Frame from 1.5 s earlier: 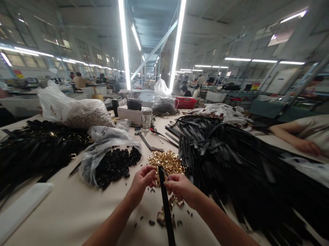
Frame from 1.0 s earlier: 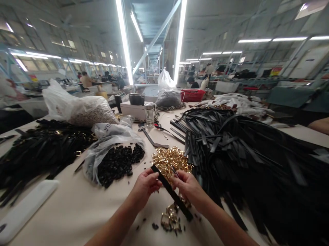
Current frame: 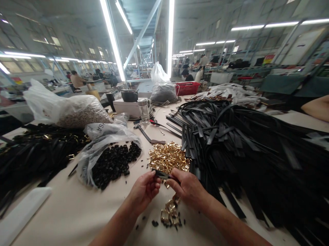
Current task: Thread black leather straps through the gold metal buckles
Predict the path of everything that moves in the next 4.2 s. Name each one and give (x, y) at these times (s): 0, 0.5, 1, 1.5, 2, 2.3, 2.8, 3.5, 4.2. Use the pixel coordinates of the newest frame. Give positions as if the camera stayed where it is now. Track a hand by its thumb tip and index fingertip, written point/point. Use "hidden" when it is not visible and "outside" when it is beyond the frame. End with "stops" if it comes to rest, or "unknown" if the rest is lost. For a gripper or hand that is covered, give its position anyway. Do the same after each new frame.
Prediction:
black leather strap: (164, 176) (165, 177) (164, 177) (164, 175) (165, 176) (169, 181) (176, 192) (176, 191) (177, 194)
small pink-handled cutter: hidden hidden hidden (162, 175) (173, 173) (173, 174) (174, 176) (166, 177) (166, 181)
left hand: (155, 172)/(157, 175) (156, 174)/(157, 176) (156, 174)/(157, 175) (158, 173)/(157, 175) (159, 174)/(158, 173) (163, 177)/(161, 173) (166, 185)/(163, 180) (164, 179)/(161, 178) (165, 181)/(161, 182)

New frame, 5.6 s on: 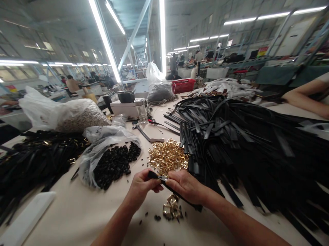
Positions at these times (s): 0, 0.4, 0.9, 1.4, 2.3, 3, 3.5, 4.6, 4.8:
black leather strap: (174, 191) (173, 190) (174, 191) (174, 186) (165, 175) stops
black leather strap: (144, 134) (144, 134) (144, 134) (144, 134) (144, 134) (140, 131) (146, 137) (158, 165) (156, 164)
left hand: (162, 179)/(159, 181) (164, 179)/(160, 181) (163, 180)/(160, 181) (156, 170)/(156, 169) (142, 157)/(148, 164) (152, 160)/(153, 167) (145, 158)/(148, 163) (140, 159)/(138, 159) (141, 158)/(138, 161)
right hand: (166, 180)/(172, 188) (166, 181)/(172, 186) (166, 178)/(173, 186) (164, 178)/(169, 183) (163, 156)/(163, 158) (146, 138)/(149, 136) (151, 137)/(153, 137) (177, 165)/(174, 164) (186, 157)/(179, 152)

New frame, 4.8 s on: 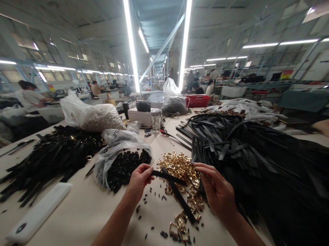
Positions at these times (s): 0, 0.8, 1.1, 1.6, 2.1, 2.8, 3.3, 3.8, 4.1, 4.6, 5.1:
black leather strap: (168, 177) (175, 186) (175, 185) (176, 187) (178, 187) (178, 189) (178, 188) (177, 188) (176, 189) (177, 189) (179, 190)
left hand: (154, 168)/(150, 170) (165, 179)/(162, 177) (172, 188)/(171, 181) (173, 187)/(170, 187) (173, 187)/(169, 189) (175, 190)/(171, 190) (175, 190)/(172, 190) (176, 191)/(172, 191) (176, 191)/(172, 192) (176, 191)/(173, 191) (172, 184)/(169, 183)
right hand: (201, 176)/(195, 169) (176, 191)/(174, 184) (177, 191)/(175, 189) (178, 193)/(177, 192) (181, 188)/(184, 197) (180, 191)/(183, 199) (180, 191)/(184, 198) (178, 192)/(180, 199) (178, 195)/(179, 200) (177, 193)/(181, 200) (180, 188)/(180, 193)

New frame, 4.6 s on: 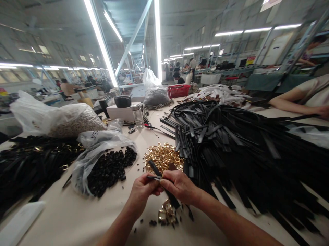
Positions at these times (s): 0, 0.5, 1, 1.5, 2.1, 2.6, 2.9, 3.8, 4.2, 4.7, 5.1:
black leather strap: (160, 178) (162, 179) (154, 173) (150, 172) (137, 165) (135, 168) (123, 174) (88, 223) (81, 222) (82, 222) (109, 222)
small pink-handled cutter: (157, 179) hidden hidden hidden (139, 146) stops
left hand: (159, 180)/(157, 181) (155, 175)/(153, 174) (154, 172)/(156, 174) (144, 166)/(147, 165) (126, 163)/(124, 166) (119, 166)/(116, 170) (100, 180)/(96, 184) (70, 231)/(65, 233) (63, 233)/(56, 237) (64, 233)/(58, 237) (94, 225)/(88, 227)
right hand: (161, 181)/(166, 187) (162, 177)/(164, 181) (159, 181)/(162, 182) (155, 154)/(155, 153) (159, 180)/(152, 165) unknown

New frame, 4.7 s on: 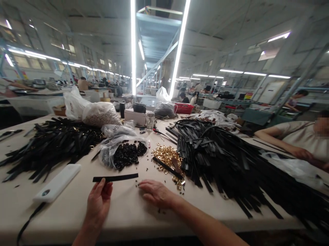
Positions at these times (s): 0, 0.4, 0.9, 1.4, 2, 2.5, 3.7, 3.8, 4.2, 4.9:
black leather strap: (116, 178) (134, 180) (170, 178) (172, 178) (170, 165) (169, 163) (181, 147) (183, 144) (182, 152) (175, 155)
left hand: (105, 181)/(103, 182) (126, 179)/(122, 179) (166, 173)/(164, 174) (165, 173)/(163, 169) (166, 160)/(164, 165) (165, 158)/(163, 163) (149, 154)/(150, 154) (151, 155)/(151, 154) (156, 153)/(157, 153) (143, 155)/(144, 156)
right hand: (144, 198)/(137, 189) (163, 224)/(157, 205) (176, 184)/(173, 177) (179, 183)/(175, 181) (174, 169)/(174, 169) (169, 166)/(168, 163) (181, 146)/(182, 150) (182, 145)/(182, 148) (183, 152)/(181, 154) (177, 157)/(177, 160)

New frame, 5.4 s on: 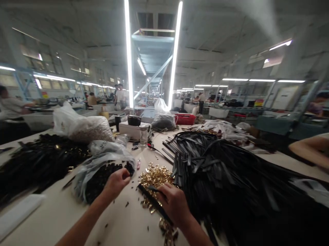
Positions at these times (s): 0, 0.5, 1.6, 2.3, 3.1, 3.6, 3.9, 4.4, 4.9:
black leather strap: (155, 204) (155, 204) (155, 204) (158, 207) (162, 210) (157, 204) (131, 211) (126, 205) (126, 205)
black leather strap: (157, 191) (156, 191) (158, 191) (156, 197) (166, 183) (170, 181) (169, 182) (165, 185) (166, 184)
small black leather loop: (129, 177) (147, 188) (150, 188) (152, 196) hidden hidden hidden hidden hidden
left hand: (131, 179)/(130, 179) (146, 188)/(145, 184) (147, 191)/(148, 183) (150, 194)/(149, 192) (157, 205)/(161, 203) (152, 195)/(156, 198) (130, 197)/(137, 205) (114, 190)/(118, 187) (140, 205)/(142, 202)
right hand: (159, 193)/(159, 196) (157, 192)/(156, 194) (157, 193)/(158, 199) (151, 199)/(152, 190) (166, 186)/(164, 184) (169, 183)/(168, 182) (167, 184)/(168, 184) (162, 187)/(164, 188) (164, 185)/(165, 186)

